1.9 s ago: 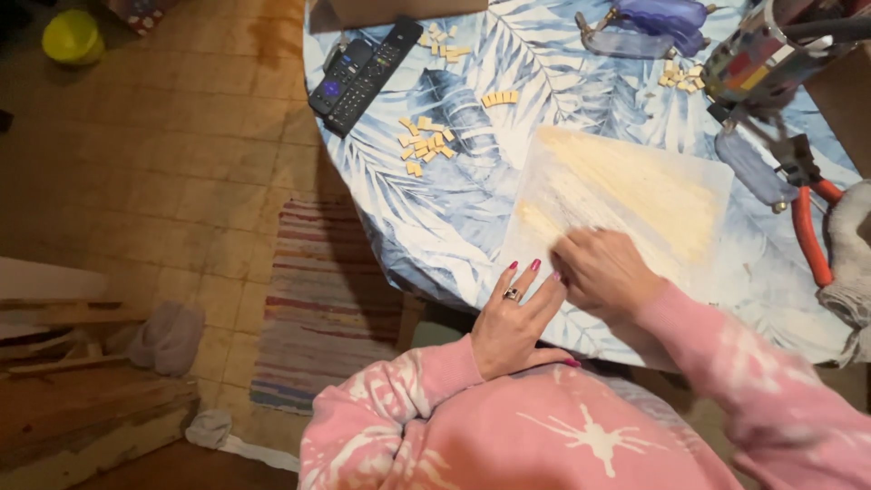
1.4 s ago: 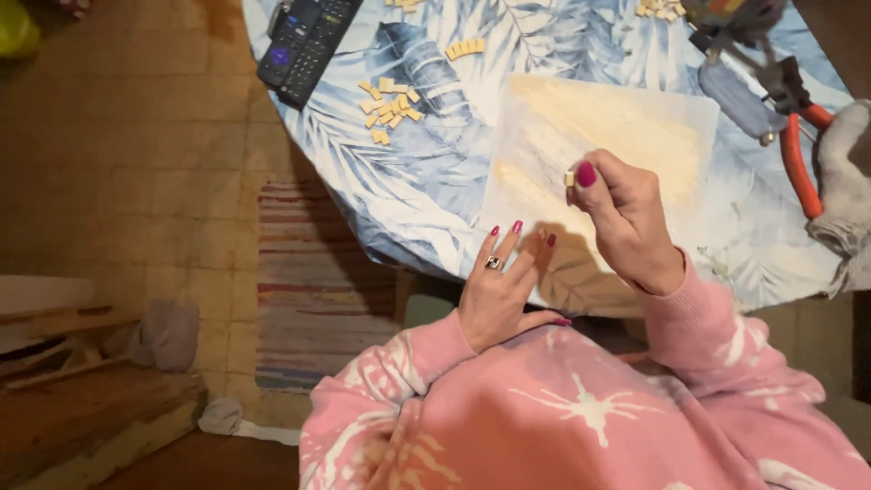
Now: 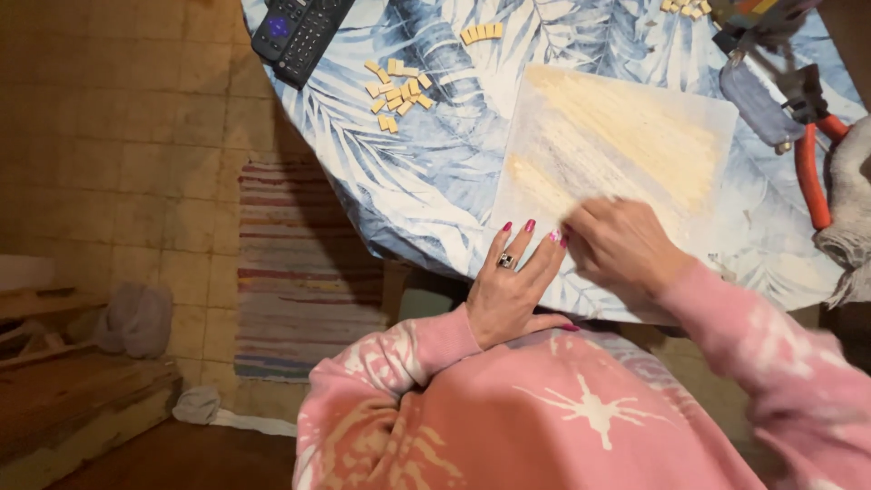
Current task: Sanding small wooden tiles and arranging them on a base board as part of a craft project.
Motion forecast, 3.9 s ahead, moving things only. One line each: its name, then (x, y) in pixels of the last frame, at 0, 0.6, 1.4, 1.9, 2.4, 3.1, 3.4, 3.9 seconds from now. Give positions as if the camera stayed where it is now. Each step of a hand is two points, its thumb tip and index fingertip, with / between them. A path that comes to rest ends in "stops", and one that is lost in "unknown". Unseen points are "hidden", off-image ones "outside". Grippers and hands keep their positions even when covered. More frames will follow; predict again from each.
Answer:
left hand: (568, 326)/(558, 244) (575, 302)/(562, 233) (568, 252)/(579, 204) (567, 259)/(573, 217) (560, 296)/(559, 248) (565, 335)/(561, 252) stops
right hand: (567, 233)/(573, 228) (597, 237)/(595, 242) (588, 217)/(580, 222) (582, 227)/(582, 240) (598, 246)/(604, 245) (588, 246)/(602, 253) (519, 197)/(528, 194) (522, 212)/(530, 203)

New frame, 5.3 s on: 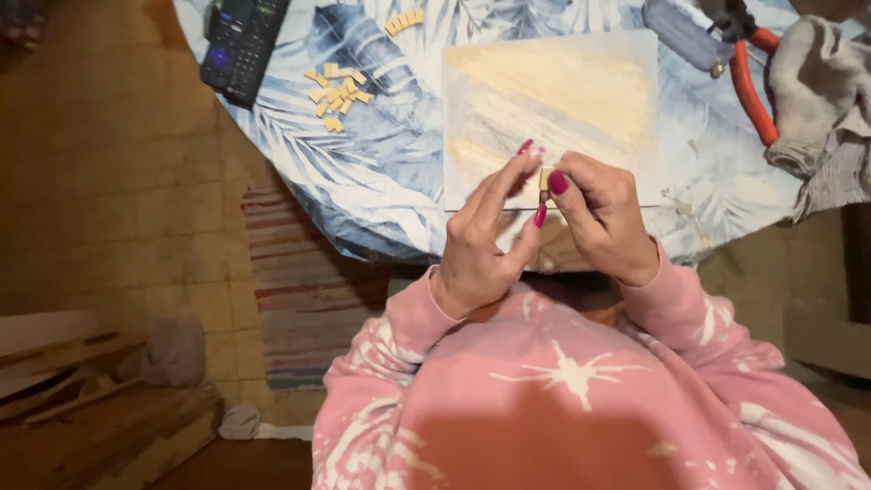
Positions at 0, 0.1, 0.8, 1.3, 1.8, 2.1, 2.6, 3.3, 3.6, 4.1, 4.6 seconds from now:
small wooden tile: (546, 178) (546, 179) (542, 175) (540, 184) (533, 173) (531, 172) (533, 179) (538, 184) (540, 195) (548, 201) (551, 202)
left hand: (533, 217)/(521, 148) (532, 214)/(530, 147) (532, 203)/(544, 146) (536, 206)/(547, 157) (525, 196)/(530, 151) (524, 193)/(528, 154) (526, 200)/(528, 159) (530, 206)/(536, 166) (535, 218)/(536, 177) (537, 222)/(541, 178) (541, 225)/(543, 182)
right hand: (552, 179)/(549, 189) (552, 178)/(545, 178) (564, 187)/(550, 178) (573, 196)/(545, 187) (550, 171)/(538, 182) (546, 179)/(535, 183) (548, 198)/(540, 192) (543, 193)/(538, 192) (552, 181)/(538, 193) (553, 186)/(552, 191) (561, 190)/(549, 202)

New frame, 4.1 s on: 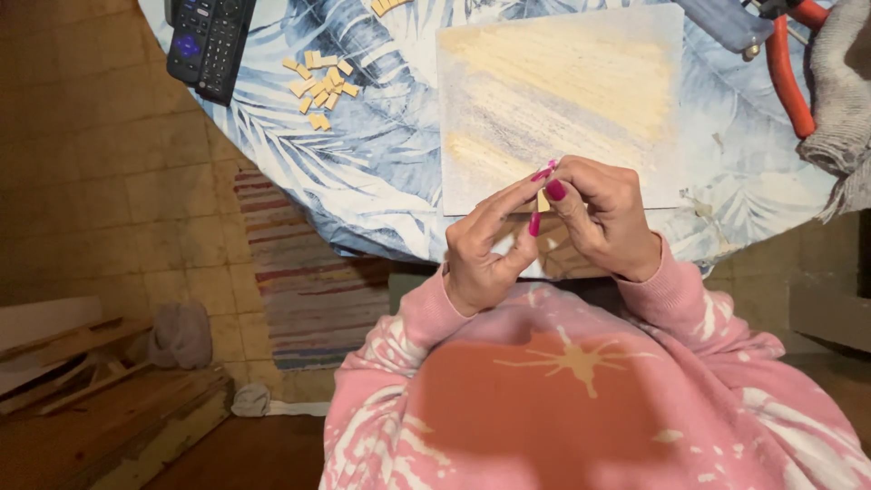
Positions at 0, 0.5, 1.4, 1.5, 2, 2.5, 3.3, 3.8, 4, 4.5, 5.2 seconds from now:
small wooden tile: (543, 201) (545, 203) hidden hidden hidden hidden (513, 198) (523, 199) (523, 199) (524, 202) (513, 206)
left hand: (530, 224)/(535, 177) (535, 228)/(537, 182) (508, 259)/(505, 224) (518, 270)/(508, 223) (529, 284)/(511, 216) (537, 290)/(510, 213) (508, 236)/(490, 167) (515, 224)/(519, 170) (513, 226)/(517, 172) (518, 225)/(517, 170) (519, 233)/(514, 178)
right hand: (549, 184)/(548, 188) (557, 191)/(544, 200) (550, 207)/(556, 199) (543, 203)/(555, 196) (502, 177)/(511, 170) (536, 201)/(550, 201) (527, 192)/(533, 199) (534, 202)/(530, 196) (534, 204)/(524, 191) (536, 199)/(522, 191) (543, 200)/(527, 218)

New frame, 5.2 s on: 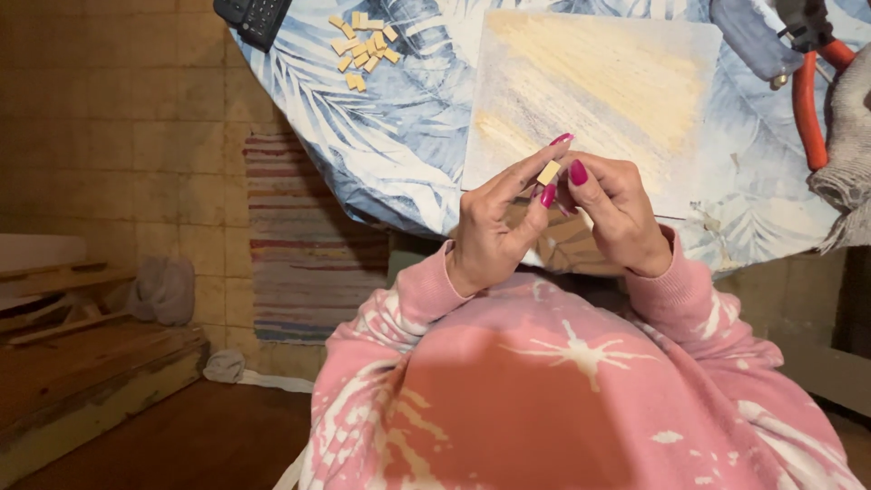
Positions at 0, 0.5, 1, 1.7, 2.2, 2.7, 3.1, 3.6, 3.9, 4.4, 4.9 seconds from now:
small wooden tile: (548, 173) (544, 131) outside outside outside outside stops
left hand: (550, 202)/(552, 148) (530, 181)/(529, 112) (503, 134)/(499, 84) (503, 149)/(512, 106) (509, 140)/(517, 105) (504, 156)/(504, 107) (505, 157)/(506, 116) (485, 165)/(488, 126) (492, 175)/(498, 139) (495, 167)/(505, 126) (484, 161)/(489, 120)
right hand: (575, 175)/(554, 197) (560, 114)/(559, 133) outside outside outside (478, 28)/(464, 1) (413, 43)/(402, 21) (431, 48)/(418, 25) (411, 34)/(399, 24) (401, 20)/(383, 3) (416, 22)/(408, 6)

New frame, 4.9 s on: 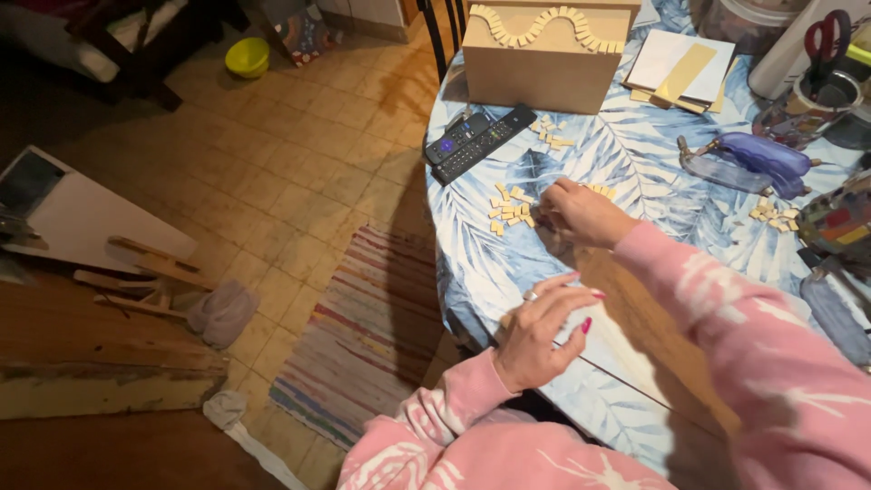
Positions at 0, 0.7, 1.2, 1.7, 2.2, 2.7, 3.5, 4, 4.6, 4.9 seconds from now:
small wooden tile: hidden (651, 348) (643, 337) (634, 325) (623, 328) (619, 340) (629, 341) (622, 349) stops
left hand: (581, 327)/(598, 300) (642, 360)/(657, 339) (641, 362)/(654, 348) (627, 342)/(645, 313) (613, 315)/(613, 311) (620, 323)/(624, 327) (616, 347)/(638, 324) (611, 359)/(632, 330) (615, 363)/(628, 330) (609, 361)/(625, 333)
right hand: (549, 218)/(548, 208) (672, 353)/(651, 346) (664, 356)/(653, 357) (655, 331)/(642, 332) (643, 335)/(631, 334) (628, 339)/(625, 339) (647, 340)/(633, 343) (640, 346)/(630, 345) (630, 357)/(614, 358) (622, 356)/(617, 358)

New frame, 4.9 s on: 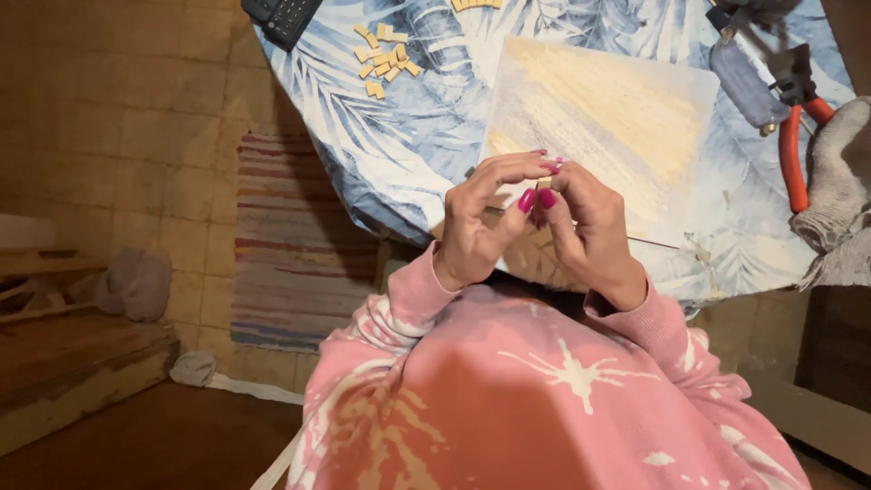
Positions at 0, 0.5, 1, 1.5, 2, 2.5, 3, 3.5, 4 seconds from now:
left hand: (531, 209)/(543, 169) (535, 186)/(535, 185) (520, 198)/(531, 171) (530, 215)/(537, 176) (552, 267)/(557, 225) (564, 297)/(565, 216) (562, 294)/(558, 213) stops
right hand: (545, 194)/(541, 198) (534, 206)/(532, 197) (545, 199)/(535, 208) (555, 198)/(542, 212) (597, 205)/(607, 203) (534, 163)/(546, 161) (573, 197)/(581, 192) (596, 205)/(611, 212) (613, 223)/(629, 227)

